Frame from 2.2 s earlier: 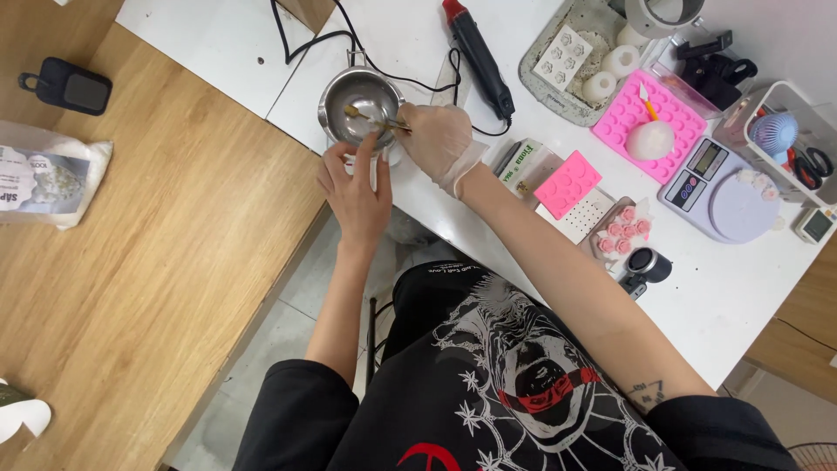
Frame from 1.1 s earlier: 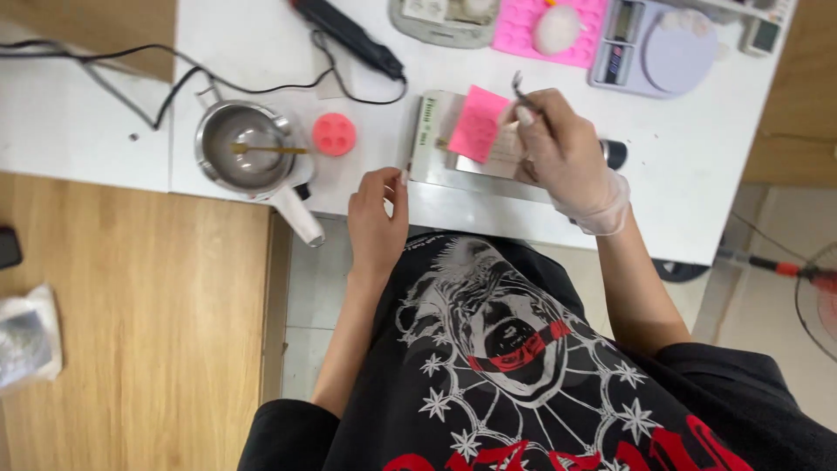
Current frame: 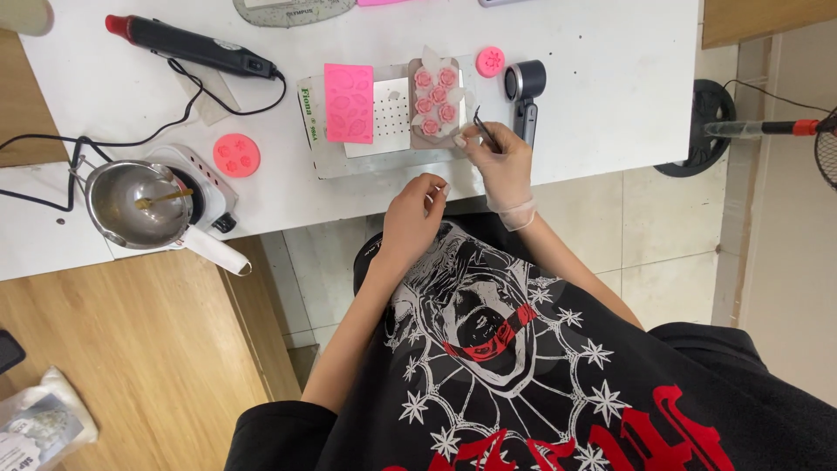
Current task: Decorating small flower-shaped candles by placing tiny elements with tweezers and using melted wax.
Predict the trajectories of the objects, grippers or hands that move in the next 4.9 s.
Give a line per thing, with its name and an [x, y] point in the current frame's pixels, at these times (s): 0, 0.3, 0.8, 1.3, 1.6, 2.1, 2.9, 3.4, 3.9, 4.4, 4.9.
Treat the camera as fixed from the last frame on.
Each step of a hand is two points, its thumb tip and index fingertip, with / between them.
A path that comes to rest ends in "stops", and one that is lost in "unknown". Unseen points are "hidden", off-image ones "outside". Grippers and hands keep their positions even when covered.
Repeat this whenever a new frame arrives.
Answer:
curved metal tweezers: [487, 133] [484, 140] [371, 220] [387, 213] [482, 157] [488, 156] [473, 153] [476, 155] [481, 162] [478, 162] [459, 153]
candle decorated with pink roses and white leaves: [437, 99] [437, 99] [437, 99] [437, 99] [437, 99] [437, 99] [445, 112] [449, 117] [440, 112] [430, 111] [428, 110]
left hand: [445, 193]/[441, 188] [430, 188]/[432, 185] [319, 214]/[345, 197] [96, 216]/[112, 207] [271, 175]/[229, 147] [438, 158]/[402, 107] [439, 140]/[402, 103] [463, 158]/[426, 59] [450, 96]/[421, 22] [445, 123]/[426, 44] [442, 127]/[426, 45]
right hand: [461, 142]/[466, 134] [456, 150]/[461, 144] [342, 235]/[334, 215] [389, 220]/[374, 209] [491, 159]/[481, 157] [485, 167]/[486, 156] [474, 162]/[482, 160] [477, 164]/[483, 162] [478, 168]/[477, 160] [472, 166]/[471, 165] [460, 157]/[453, 173]

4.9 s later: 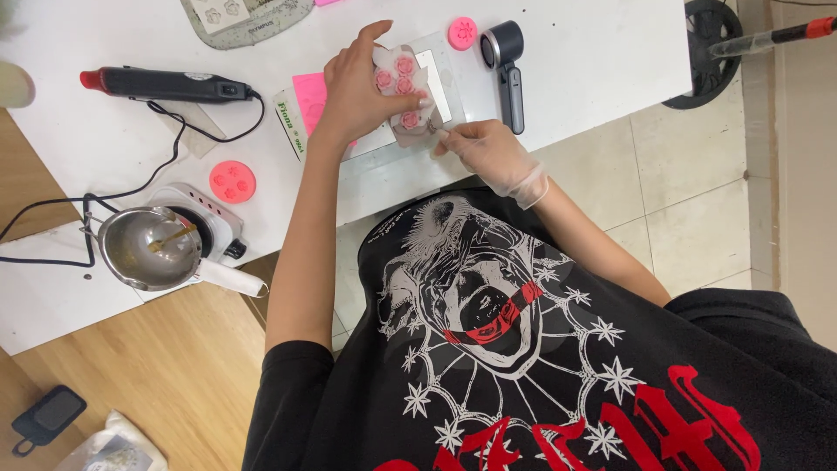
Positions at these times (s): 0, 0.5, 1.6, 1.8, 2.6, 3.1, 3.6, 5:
curved metal tweezers: [442, 132] [437, 132] [445, 122] [445, 122] [446, 116] stops
left hand: [421, 108]/[386, 25] [429, 104]/[371, 22] [429, 148]/[419, 42] [425, 147]/[415, 58] [420, 132]/[407, 56] [424, 129]/[411, 62] [431, 120]/[421, 68] [439, 117]/[431, 78]
right hand: [442, 136]/[440, 154] [440, 135]/[433, 159] [447, 122]/[440, 149] [445, 121]/[441, 147] [448, 119]/[444, 145] [444, 114]/[442, 140] [446, 111]/[444, 137] [447, 113]/[447, 132]

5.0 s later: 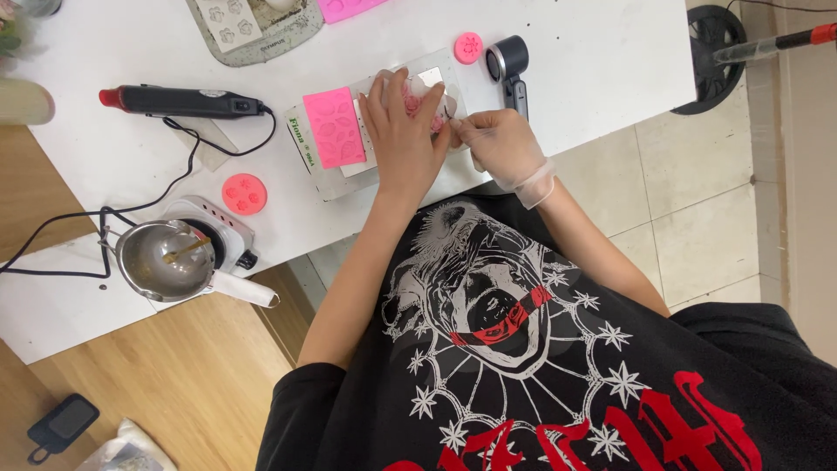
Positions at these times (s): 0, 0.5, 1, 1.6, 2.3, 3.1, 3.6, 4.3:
curved metal tweezers: [452, 120] [465, 103] [234, 235] [166, 264] [486, 121] [453, 126] [451, 129] [440, 144]
candle decorated with pink roses and white leaves: [422, 107] [417, 109] [408, 114] [408, 114] [408, 114] [399, 123] [402, 124] [394, 132]
left hand: [446, 126]/[438, 89] [447, 130]/[427, 76] [351, 271]/[310, 247] [316, 307]/[283, 291] [411, 193]/[356, 144] [432, 145]/[365, 82] [431, 148]/[374, 84] [426, 150]/[376, 87]
right hand: [454, 123]/[453, 141] [469, 108]/[467, 139] [242, 240]/[267, 251] [163, 273]/[188, 261] [483, 130]/[485, 133] [451, 132]/[459, 126] [451, 136]/[457, 131] [447, 149]/[453, 157]

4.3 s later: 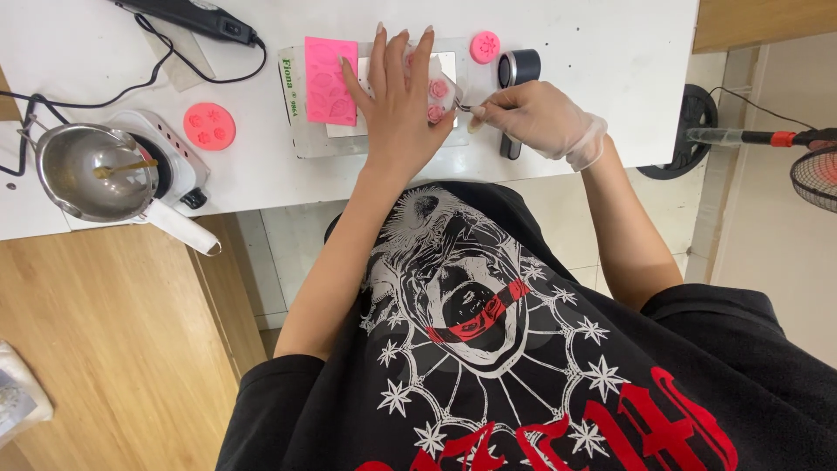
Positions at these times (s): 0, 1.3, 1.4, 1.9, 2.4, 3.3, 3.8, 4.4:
curved metal tweezers: [469, 109] [464, 114] stops

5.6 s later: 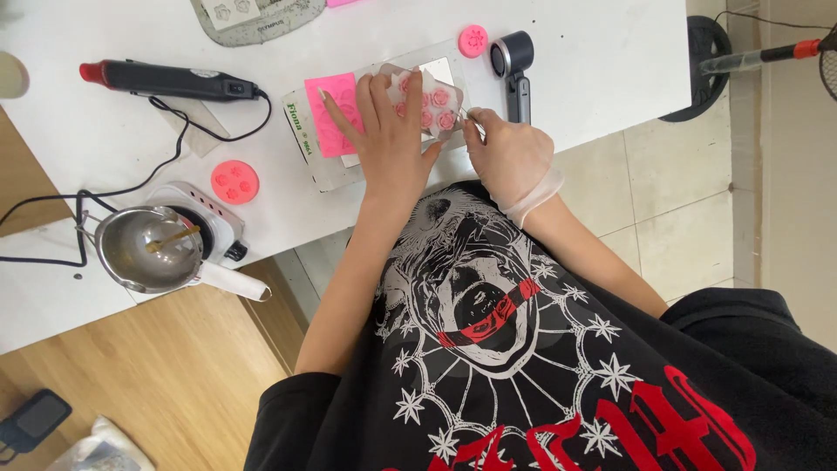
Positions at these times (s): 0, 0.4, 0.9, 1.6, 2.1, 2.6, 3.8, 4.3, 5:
curved metal tweezers: [468, 119] [469, 107] [471, 108] [470, 110] [471, 109] [469, 115] [473, 109] [280, 173] [164, 232]
candle decorated with pink roses and white leaves: [424, 102] [427, 100] [428, 103] [430, 106] [431, 108] [429, 108] [421, 113] [424, 97] [427, 74]
left hand: [439, 148]/[414, 73] [431, 144]/[417, 75] [425, 142]/[417, 79] [426, 139]/[419, 93] [435, 143]/[419, 90] [432, 141]/[417, 94] [425, 150]/[400, 96] [341, 221]/[274, 198] [254, 283]/[243, 280]
right hand: [466, 121]/[474, 119] [469, 113]/[480, 110] [465, 111]/[481, 115] [471, 114]/[483, 126] [474, 117]/[486, 120] [469, 118]/[483, 126] [472, 110]/[475, 114] [291, 170]/[284, 170] [168, 237]/[164, 225]

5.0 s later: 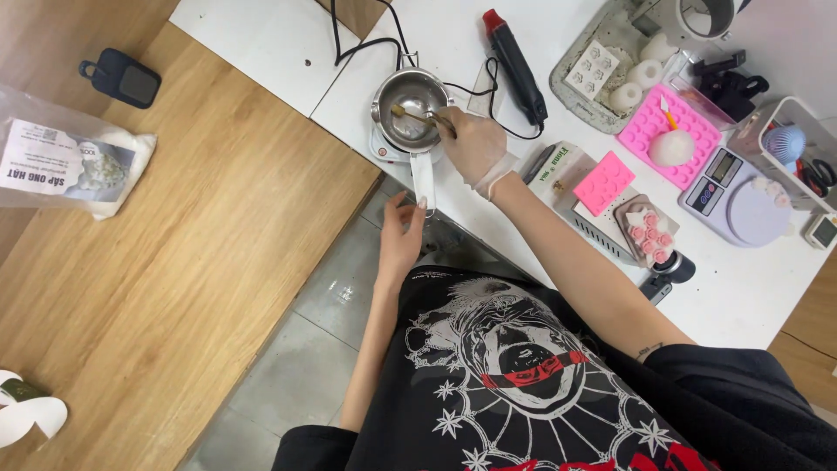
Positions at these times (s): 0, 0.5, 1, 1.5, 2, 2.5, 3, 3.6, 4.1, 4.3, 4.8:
curved metal tweezers: [438, 120] [443, 125] [444, 130] [448, 116] [450, 119] [574, 197] [757, 265] [734, 260] [704, 269] [704, 271] [724, 280]
left hand: [422, 206]/[401, 193] [420, 176]/[436, 188] [418, 174]/[432, 186] [419, 173]/[435, 185] [424, 175]/[435, 188] [439, 189]/[418, 164] [626, 295]/[612, 253] [644, 283]/[633, 224] [638, 245]/[703, 206] [645, 254]/[696, 211] [649, 258]/[678, 208]
right hand: [439, 126]/[442, 117] [450, 152]/[435, 118] [460, 163]/[436, 123] [462, 162]/[448, 114] [464, 160]/[454, 117] [580, 210]/[555, 197] [755, 278]/[722, 277] [731, 272]/[698, 270] [706, 280]/[678, 280] [704, 283]/[678, 281] [722, 287]/[699, 287]

